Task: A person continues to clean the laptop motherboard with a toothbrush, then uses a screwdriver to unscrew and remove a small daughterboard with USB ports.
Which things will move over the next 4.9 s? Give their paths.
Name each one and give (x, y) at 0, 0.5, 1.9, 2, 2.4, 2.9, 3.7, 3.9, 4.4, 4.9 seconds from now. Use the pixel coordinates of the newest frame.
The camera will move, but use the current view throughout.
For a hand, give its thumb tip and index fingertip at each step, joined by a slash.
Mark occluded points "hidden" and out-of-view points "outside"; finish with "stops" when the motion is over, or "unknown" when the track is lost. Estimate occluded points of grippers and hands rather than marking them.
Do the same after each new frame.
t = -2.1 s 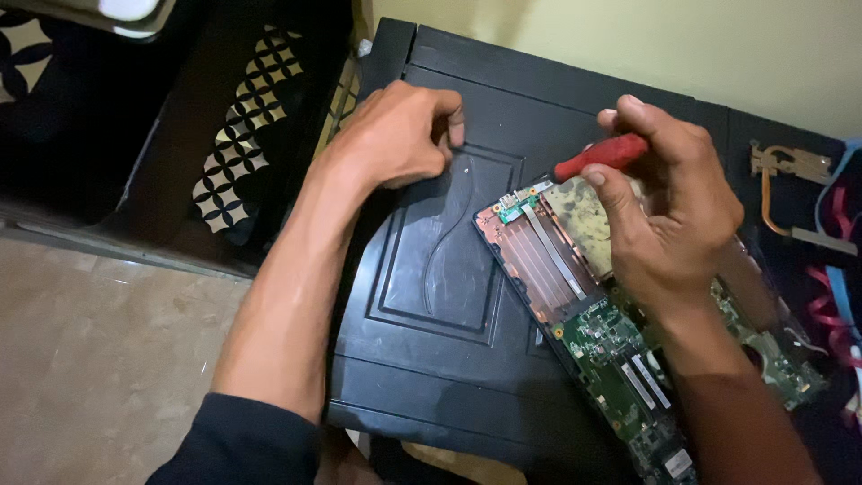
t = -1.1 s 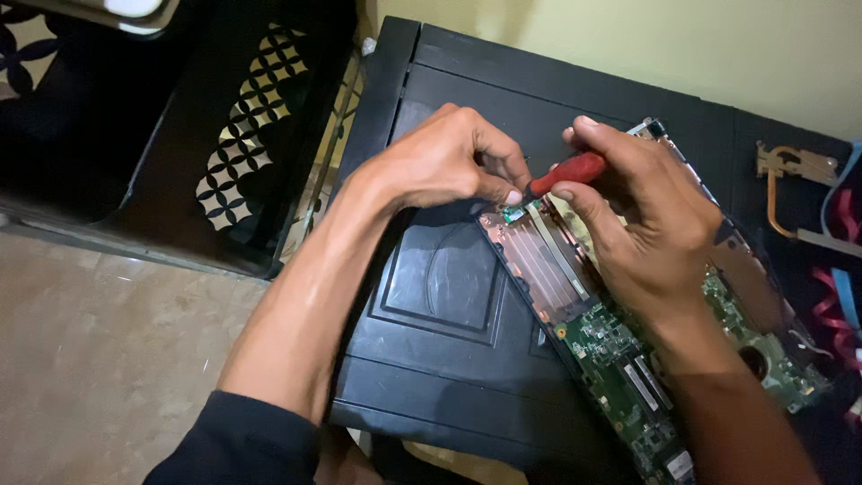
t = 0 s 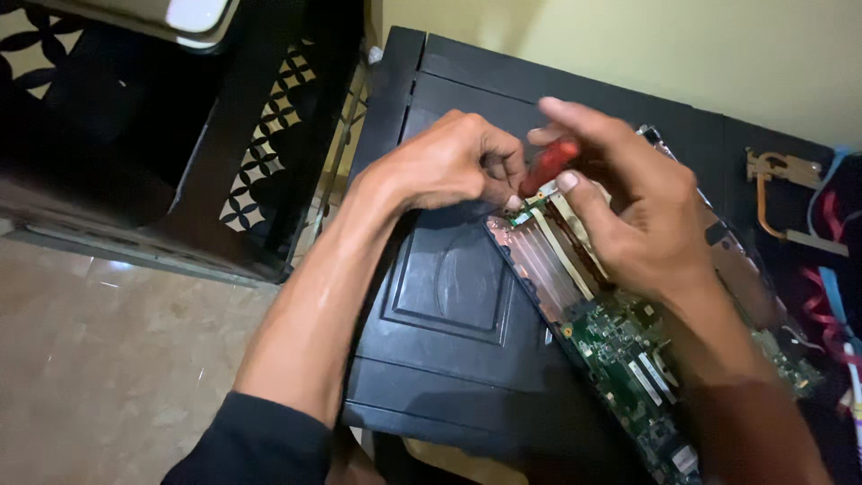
red-handled screwdriver: (537, 176) (539, 174) (539, 162) (542, 165) (552, 170) (553, 169) (549, 172) (556, 166) (555, 169) (550, 177)
left hand: (512, 206)/(513, 196) (509, 211)/(507, 198) (488, 206)/(507, 199) (484, 201)/(506, 199) (467, 192)/(512, 201) (489, 205)/(513, 201) (470, 192)/(514, 198) (488, 205)/(516, 197) (481, 198)/(517, 199) (482, 201)/(516, 198)
right hand: (565, 175)/(549, 104) (542, 175)/(540, 124) (528, 180)/(524, 117) (538, 181)/(534, 112) (548, 162)/(566, 101) (572, 166)/(585, 103) (576, 167)/(563, 115) (550, 164)/(566, 125) (565, 171)/(582, 117) (575, 181)/(566, 119)

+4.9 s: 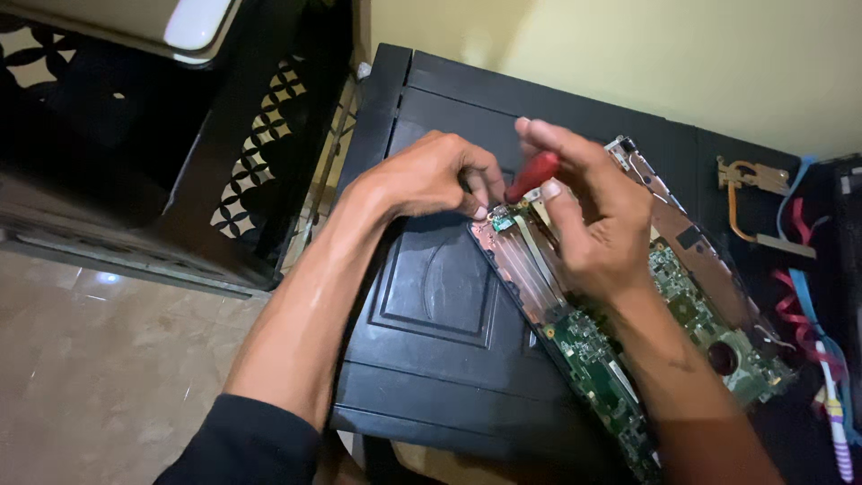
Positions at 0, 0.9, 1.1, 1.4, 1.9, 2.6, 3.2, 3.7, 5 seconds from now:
red-handled screwdriver: (524, 182) (540, 180) (534, 171) (583, 156) (597, 155) (535, 171) (532, 176) (532, 176) (535, 184)
left hand: (464, 207)/(498, 204) (467, 210)/(525, 196) (455, 206)/(521, 195) (480, 220)/(526, 197) (472, 217)/(522, 195) (473, 219)/(506, 213) (475, 212)/(515, 209) (472, 213)/(513, 209) (480, 219)/(488, 211)
right hand: (547, 185)/(537, 128) (511, 189)/(532, 141) (546, 177)/(573, 99) (607, 151)/(638, 89) (631, 138)/(659, 88) (540, 169)/(565, 120) (533, 176)/(547, 147) (536, 174)/(551, 141) (508, 190)/(530, 160)

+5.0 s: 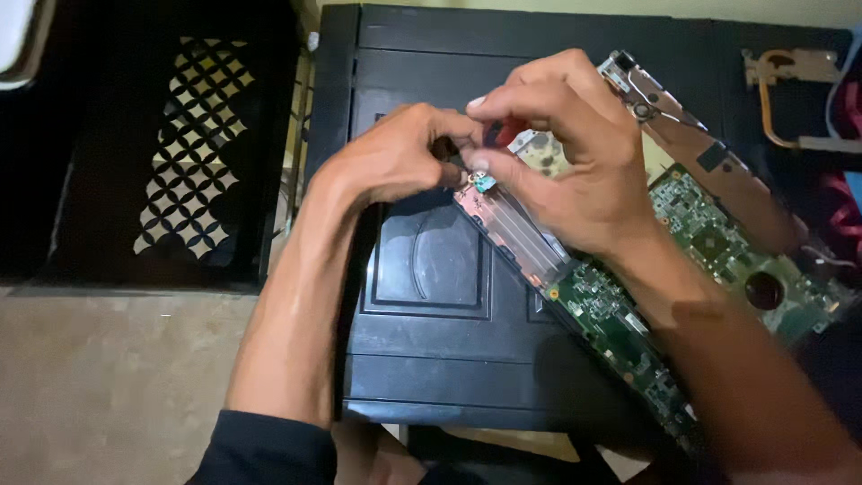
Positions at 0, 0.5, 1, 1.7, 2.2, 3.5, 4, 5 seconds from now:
red-handled screwdriver: (496, 135) (497, 128) (497, 129) (497, 127) (492, 132) (484, 136) (488, 132) (522, 121)
left hand: (459, 183)/(465, 172) (454, 186)/(480, 169) (456, 186)/(476, 170) (454, 182)/(483, 165) (457, 183)/(479, 167) (453, 182)/(486, 168) (461, 184)/(470, 166) (466, 184)/(479, 174)
right hand: (468, 148)/(480, 108) (511, 124)/(497, 62) (521, 122)/(501, 72) (514, 117)/(506, 65) (510, 119)/(496, 74) (505, 131)/(488, 72) (477, 145)/(481, 91) (544, 112)/(543, 59)

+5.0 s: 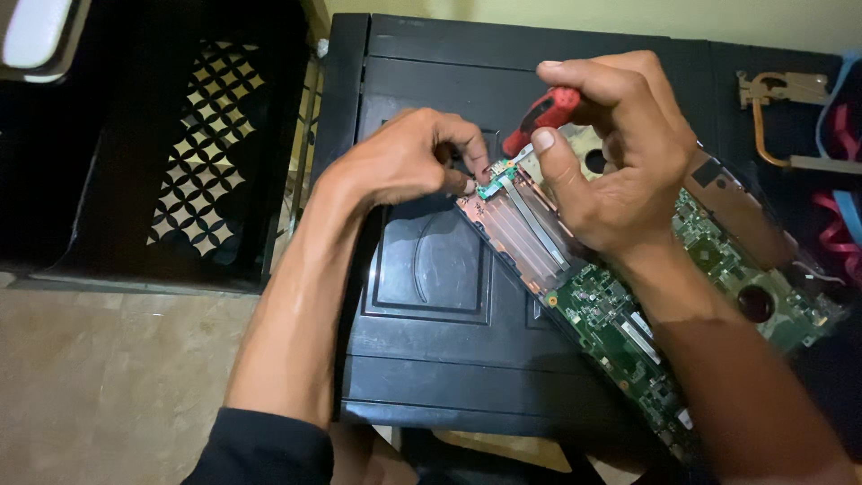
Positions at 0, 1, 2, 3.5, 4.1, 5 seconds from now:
red-handled screwdriver: (528, 129) (536, 129) (544, 127) (574, 108) (599, 100) (617, 88)
left hand: (470, 190)/(483, 181) (469, 194)/(466, 186) (464, 199)/(452, 177) (491, 191)/(494, 156) (482, 205)/(498, 158) (484, 191)/(511, 193)
right hand: (550, 122)/(551, 71) (563, 123)/(564, 68) (570, 122)/(572, 64) (608, 96)/(615, 40) (625, 88)/(636, 30) (633, 65)/(673, 39)

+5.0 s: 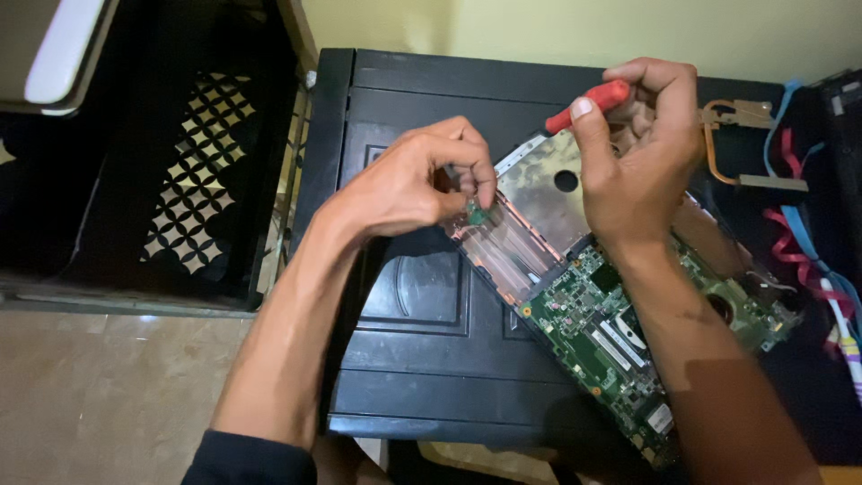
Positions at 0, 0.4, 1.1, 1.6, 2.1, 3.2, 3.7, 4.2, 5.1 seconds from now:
red-handled screwdriver: (566, 117) (571, 115) (576, 113) (573, 122) (560, 163) (579, 218) stops
small green USB daughterboard with ribbon cable: (474, 212) (478, 183) (472, 181) (458, 115) (481, 157) (498, 146) (514, 144) (509, 153) (517, 155)
white and purple toothbrush: (847, 339) (847, 339) (847, 339) (847, 339) (847, 339) (854, 341) outside (583, 165) (579, 149)
left hand: (459, 209)/(482, 211) (456, 184)/(473, 177) (463, 173)/(475, 160) (422, 126)/(468, 102) (485, 158)/(508, 147) (474, 155)/(512, 128) (485, 147)/(515, 116) (485, 147)/(503, 121) (501, 155)/(518, 137)
right hand: (584, 97)/(616, 76) (588, 93)/(619, 74) (592, 92)/(623, 72) (604, 107)/(620, 74) (587, 135)/(586, 136) (822, 324)/outside outside (581, 176)/(564, 136) (592, 193)/(572, 159)

